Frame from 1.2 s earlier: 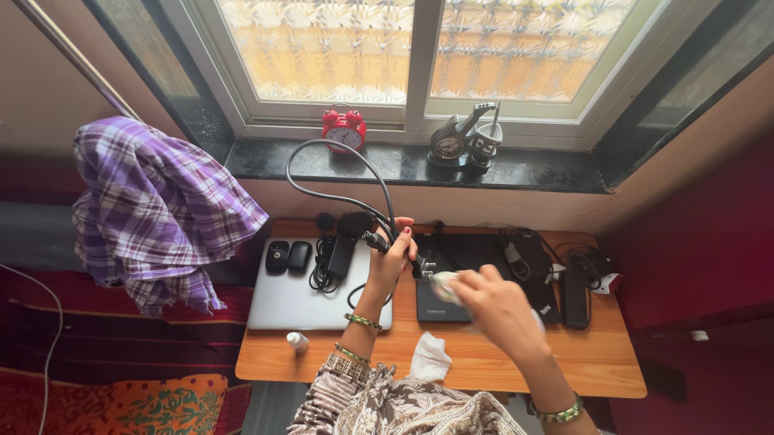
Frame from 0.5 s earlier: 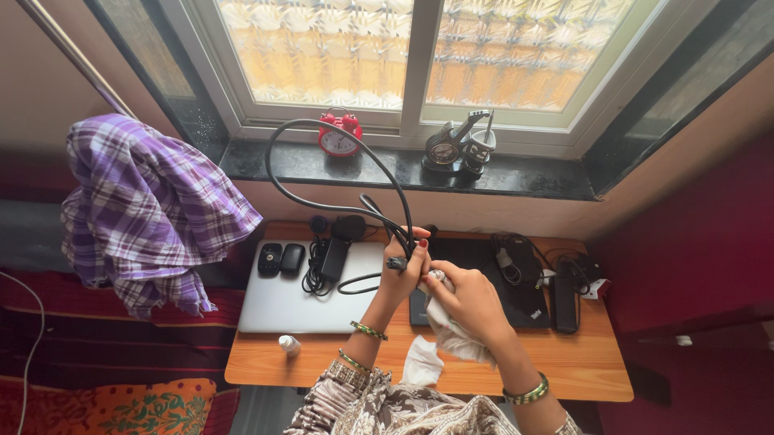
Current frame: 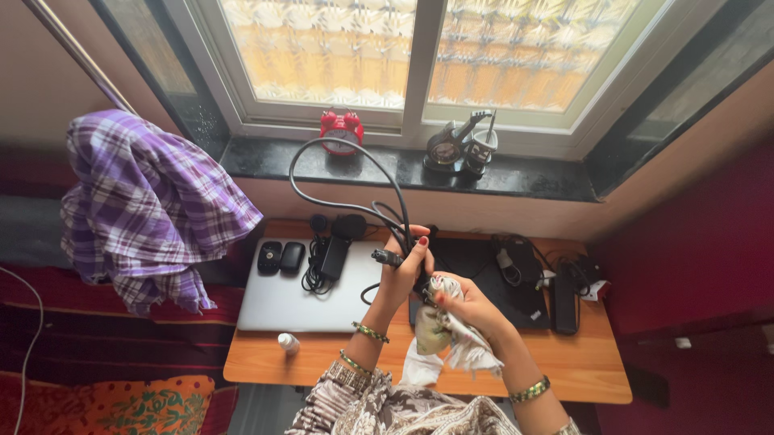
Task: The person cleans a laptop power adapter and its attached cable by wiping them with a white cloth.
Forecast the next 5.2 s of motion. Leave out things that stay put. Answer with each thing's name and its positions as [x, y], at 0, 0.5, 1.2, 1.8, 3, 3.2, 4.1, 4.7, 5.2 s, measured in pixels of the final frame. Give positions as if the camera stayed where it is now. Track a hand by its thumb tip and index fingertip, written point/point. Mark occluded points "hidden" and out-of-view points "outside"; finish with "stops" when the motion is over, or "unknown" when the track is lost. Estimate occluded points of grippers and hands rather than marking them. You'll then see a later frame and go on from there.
black power cord: [393, 226] [370, 231] [360, 225] [373, 231] [396, 238] [405, 238] [439, 259] [471, 241] [409, 266]
white cleaning cloth: [450, 326] [442, 330] [462, 324] [483, 346] [455, 333] [487, 323] [466, 294] stops
left hand: [423, 237]/[426, 231] [415, 235]/[418, 233] [397, 229]/[404, 231] [402, 233]/[410, 237] [416, 242]/[423, 248] [426, 251]/[433, 258] [451, 284]/[448, 286] [415, 247]/[418, 248] [381, 258]/[369, 264]
right hand: [432, 300]/[424, 278] [432, 285]/[429, 283] [457, 290]/[455, 284] [456, 321]/[444, 309] [451, 322]/[435, 304] [473, 304]/[464, 289] [449, 259]/[441, 254] [474, 251]/[477, 238] [432, 252]/[438, 247]

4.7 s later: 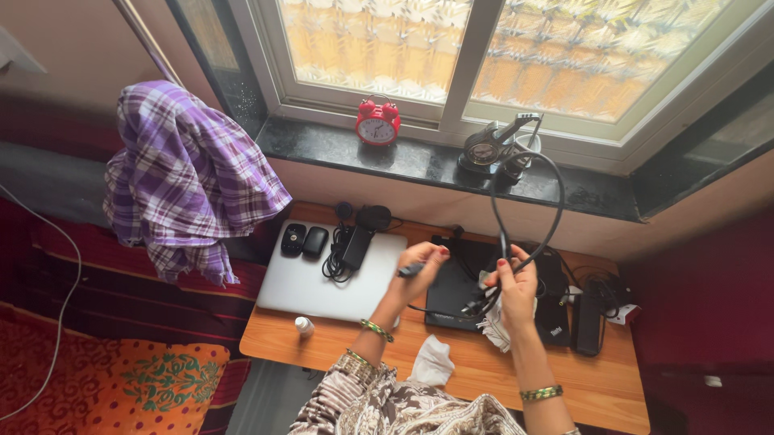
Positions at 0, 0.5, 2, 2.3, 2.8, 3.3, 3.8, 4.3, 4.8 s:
black power cord: [502, 251] [434, 269] [412, 265] [415, 261] [423, 271] [418, 273] [421, 274] [430, 268] [419, 269]
black laptop power adapter: [357, 247] [357, 247] [359, 230] [363, 229] [370, 235] [387, 255] stops
left hand: [444, 251]/[446, 252] [407, 257]/[394, 262] [371, 235]/[351, 223] [365, 241]/[354, 224] [386, 243]/[364, 221] [397, 265]/[374, 248] [398, 264]/[376, 248] [399, 267]/[380, 249] [395, 270]/[388, 238]
right hand: [503, 262]/[509, 248] [459, 257]/[465, 252] [438, 212]/[434, 198] [444, 210]/[441, 197] [444, 222]/[442, 205] [436, 241]/[433, 223] [448, 246]/[452, 235] [459, 224]/[456, 214] [424, 247]/[416, 239]

